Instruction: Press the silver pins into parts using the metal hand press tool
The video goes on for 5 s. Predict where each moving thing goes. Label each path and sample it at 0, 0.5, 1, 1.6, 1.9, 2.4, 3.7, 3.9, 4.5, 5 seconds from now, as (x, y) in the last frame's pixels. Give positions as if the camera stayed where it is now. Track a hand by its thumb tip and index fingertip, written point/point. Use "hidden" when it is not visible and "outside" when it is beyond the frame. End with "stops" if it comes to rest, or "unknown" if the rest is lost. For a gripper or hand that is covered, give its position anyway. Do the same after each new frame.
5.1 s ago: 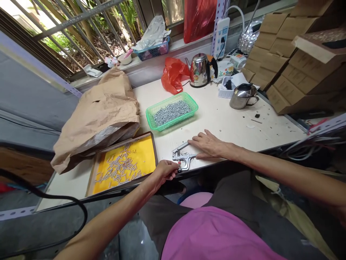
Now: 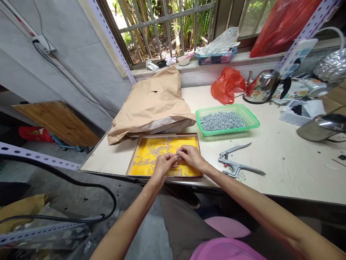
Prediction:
small silver pin: (177, 155) (180, 155) (180, 152) (181, 151) (180, 153) hidden hidden (227, 166) (229, 173) (229, 174)
right hand: (177, 152)/(177, 155) (179, 154)/(179, 155) (181, 152)/(180, 151) (184, 150)/(182, 150) (183, 152)/(180, 151) (191, 155)/(189, 158) (256, 167)/(247, 167) (255, 168)/(247, 168) (249, 169)/(243, 155) (248, 172)/(238, 151)

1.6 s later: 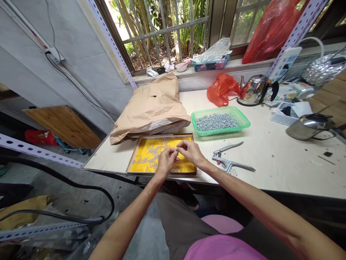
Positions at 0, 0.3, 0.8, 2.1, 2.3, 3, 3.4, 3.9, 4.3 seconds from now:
small silver pin: (176, 149) (176, 150) hidden hidden (220, 163) (221, 170) (221, 171) (222, 172) hidden
left hand: (180, 151)/(178, 152) (179, 153)/(176, 155) (170, 155)/(171, 151) unknown
right hand: (179, 148)/(178, 148) (178, 150)/(176, 149) (186, 152)/(184, 156) (246, 164)/(238, 164) (245, 164)/(239, 165) (240, 165)/(234, 152) (239, 169)/(231, 149) (240, 170)/(231, 148) (239, 166)/(238, 157)

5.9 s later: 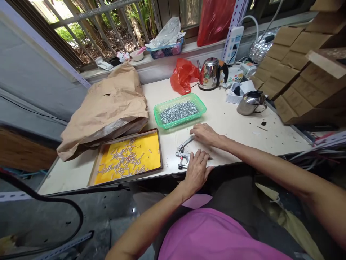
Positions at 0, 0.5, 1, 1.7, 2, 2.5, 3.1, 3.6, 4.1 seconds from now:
small silver pin: hidden hidden hidden (175, 154) (177, 157) (180, 161) stops
left hand: (213, 167)/(210, 155) (208, 171)/(208, 160) (145, 157)/(151, 154) (174, 156)/(174, 157) (175, 161)/(177, 165) (179, 159)/(178, 162) (185, 160)/(179, 164) (186, 164)/(181, 166) (185, 164)/(181, 167)
right hand: (192, 139)/(191, 138) (166, 150)/(167, 153) (169, 118)/(166, 119) (196, 156)/(197, 158) (197, 156)/(197, 158) (197, 155)/(197, 158) (197, 155)/(197, 158) (197, 157)/(196, 156) (199, 160)/(192, 140)

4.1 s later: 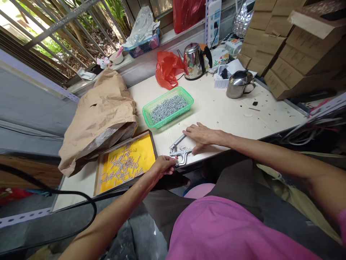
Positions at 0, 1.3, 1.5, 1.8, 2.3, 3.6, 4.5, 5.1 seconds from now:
metal hand press pliers: (181, 151) (188, 145) (187, 144) (178, 150) (177, 154) stops
left hand: (180, 161)/(177, 164) (190, 147)/(189, 145) (190, 148)/(188, 141) (199, 157)/(199, 147) (204, 163)/(201, 151) (171, 157)/(170, 160) (177, 162)/(173, 164) (179, 161)/(174, 164)
right hand: (193, 154)/(184, 136) (194, 144)/(195, 145) (193, 145)/(192, 140) (191, 134)/(190, 133) (174, 162)/(176, 162) (189, 152)/(190, 154) (191, 151)/(191, 153) (188, 150)/(188, 152)

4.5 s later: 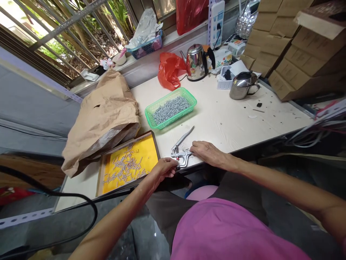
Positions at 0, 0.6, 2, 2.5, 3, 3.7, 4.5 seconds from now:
metal hand press pliers: (183, 153) (181, 154) (182, 153) (183, 153) (183, 153) (192, 146) (182, 150)
left hand: (181, 163)/(176, 165) (183, 163)/(177, 165) (184, 163)/(178, 166) (184, 163)/(178, 165) (180, 160)/(178, 162) (194, 150)/(192, 143) (207, 158)/(206, 149)
right hand: (194, 152)/(195, 154) (191, 152)/(192, 153) (193, 151)/(189, 151) (193, 156)/(181, 136) (191, 154)/(190, 144) (198, 148)/(198, 143) (193, 131)/(193, 131)

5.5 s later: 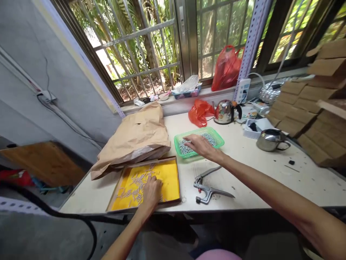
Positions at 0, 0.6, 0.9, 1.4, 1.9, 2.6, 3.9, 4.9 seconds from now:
metal hand press pliers: (207, 188) (210, 186) (210, 185) (212, 184) (213, 186) (214, 185) (208, 187) (208, 194)
left hand: (160, 183)/(161, 188) (195, 187)/(193, 187) (201, 189)/(199, 195) (204, 193)/(200, 197) (210, 198)/(199, 201) (210, 194)/(207, 188) (235, 207)/(234, 196) (158, 187)/(159, 191)
right hand: (186, 145)/(184, 143) (220, 192)/(221, 192) (220, 190)/(220, 191) (221, 190)/(221, 191) (223, 198)/(215, 174) (223, 194)/(221, 181) (219, 170)/(218, 170) (192, 150)/(190, 144)

